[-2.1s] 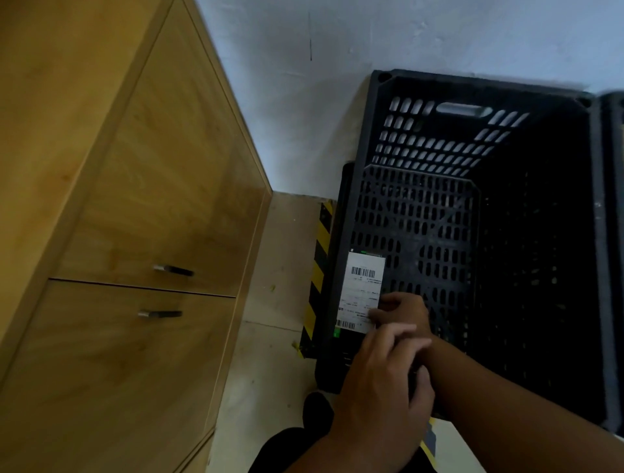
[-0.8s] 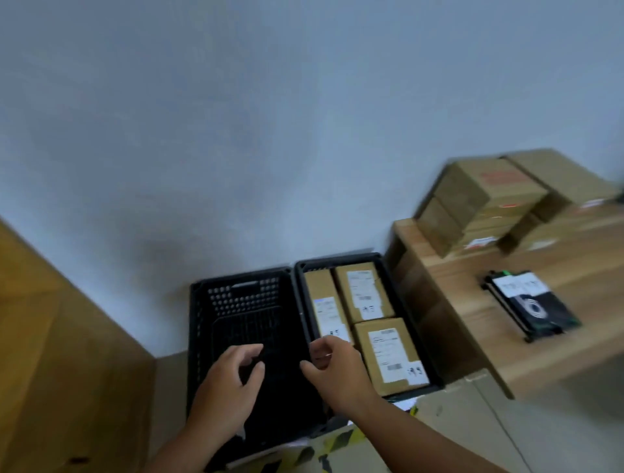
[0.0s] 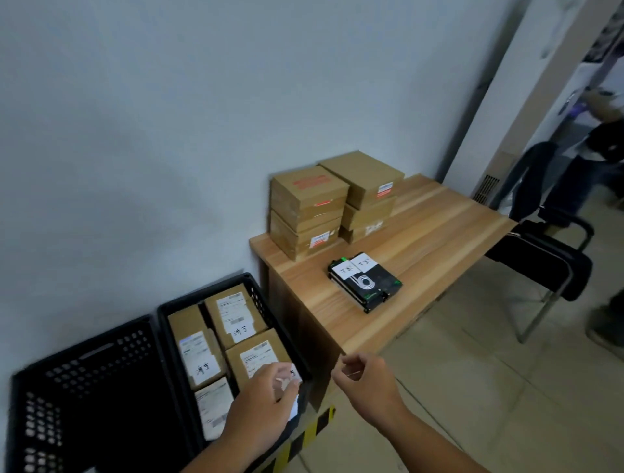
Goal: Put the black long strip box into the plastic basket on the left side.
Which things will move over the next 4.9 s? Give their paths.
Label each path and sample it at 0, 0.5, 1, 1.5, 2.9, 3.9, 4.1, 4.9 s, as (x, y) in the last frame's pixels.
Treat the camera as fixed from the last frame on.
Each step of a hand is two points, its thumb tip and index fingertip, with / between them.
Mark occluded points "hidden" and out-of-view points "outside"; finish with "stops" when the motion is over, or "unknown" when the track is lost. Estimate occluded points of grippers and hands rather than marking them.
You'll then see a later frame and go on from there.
black long box with green corners: (376, 273) (376, 273) (376, 273) (376, 273) (387, 243) (390, 232) (390, 233) (387, 237)
left hand: (302, 372)/(300, 361) (386, 323)/(378, 317) (390, 273)/(384, 271) (388, 251)/(379, 248) (389, 242)/(379, 234) (402, 229)/(394, 228) (395, 227)/(392, 227) (388, 238)/(382, 226)
right hand: (335, 368)/(344, 361) (408, 325)/(413, 321) (405, 282)/(409, 279) (400, 257)/(402, 254) (393, 239)/(393, 240) (397, 228)/(391, 234) (398, 232)/(394, 235) (398, 240)/(395, 234)

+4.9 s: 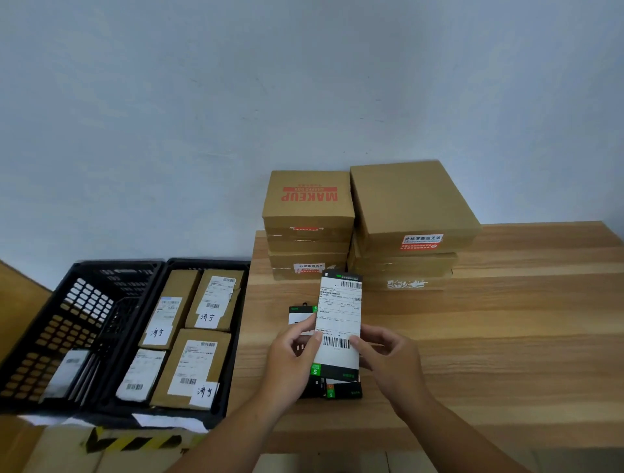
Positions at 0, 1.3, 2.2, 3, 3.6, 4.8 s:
black long box with green corners: (338, 326) (125, 409) outside outside outside (32, 373)
left hand: (320, 333)/(320, 311) (84, 427)/(95, 403) outside outside outside (7, 359)/(14, 349)
right hand: (351, 342)/(354, 329) (139, 425)/(143, 408) outside outside outside (57, 387)/(72, 380)

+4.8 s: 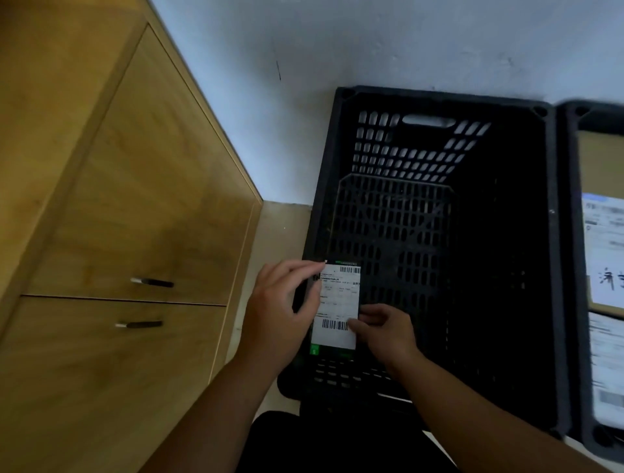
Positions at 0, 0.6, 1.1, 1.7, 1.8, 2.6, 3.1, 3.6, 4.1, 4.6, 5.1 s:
left hand: (315, 285)/(320, 266) (314, 295)/(319, 274) (325, 351)/(325, 309) unknown
right hand: (350, 325)/(361, 313) (348, 331)/(360, 323) (401, 333)/(412, 306) unknown

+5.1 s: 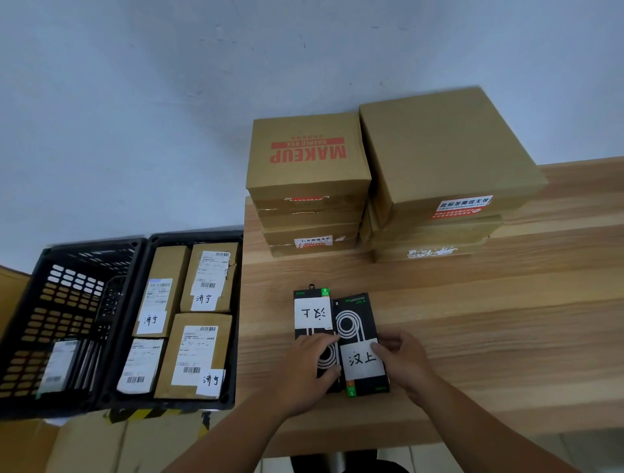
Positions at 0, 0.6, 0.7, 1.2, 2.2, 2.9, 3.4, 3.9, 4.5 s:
black long box with white cable picture: (360, 344) (367, 318) (365, 315) (350, 329) (354, 314) (293, 332) (214, 369) (76, 431) outside
left hand: (339, 359)/(339, 330) (350, 334)/(343, 298) (351, 337)/(340, 296) (376, 380)/(340, 319) (335, 348)/(319, 310) (267, 372)/(258, 341) (157, 428)/(149, 399) outside outside
right hand: (374, 345)/(379, 336) (387, 325)/(391, 310) (385, 323)/(389, 308) (369, 339)/(364, 326) (377, 341)/(377, 322) (312, 353)/(313, 338) (214, 400)/(218, 381) outside/(54, 462) outside

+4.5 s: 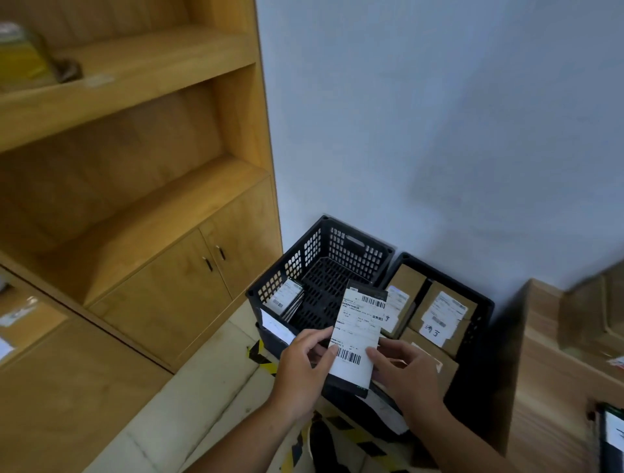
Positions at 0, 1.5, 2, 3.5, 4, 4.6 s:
black long box with white cable picture: (356, 337) (282, 259) (289, 285) (284, 293) stops
left hand: (333, 345)/(334, 325) (258, 245)/(268, 236) (271, 268)/(278, 264) (288, 251)/(301, 249) (364, 328)/(376, 326) outside
right hand: (369, 352)/(373, 344) (275, 258)/(283, 253) (289, 285)/(295, 284) (308, 260)/(319, 264) (378, 343)/(392, 352) outside

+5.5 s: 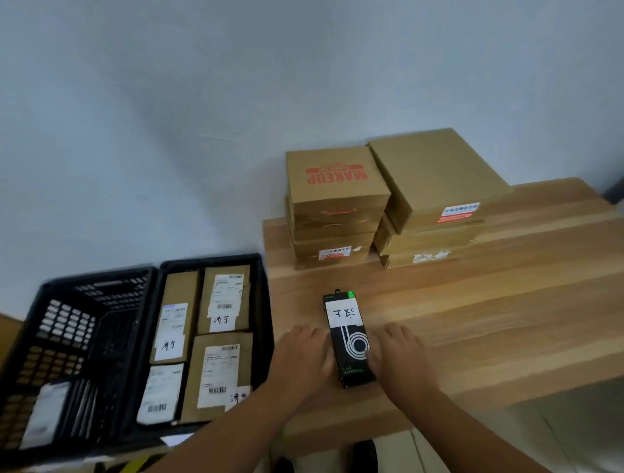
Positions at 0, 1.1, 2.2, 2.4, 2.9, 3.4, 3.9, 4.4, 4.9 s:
black long cable box with hang tab: (349, 335) (345, 322) (335, 317) (319, 326) (219, 399) outside outside outside outside
left hand: (332, 342)/(329, 333) (336, 335)/(329, 319) (317, 316)/(309, 301) (299, 343)/(292, 323) (192, 430)/(183, 401) outside outside outside outside
right hand: (364, 352)/(372, 338) (357, 331)/(358, 321) (349, 325)/(349, 309) (333, 334)/(334, 317) (237, 404)/(231, 387) outside outside outside outside

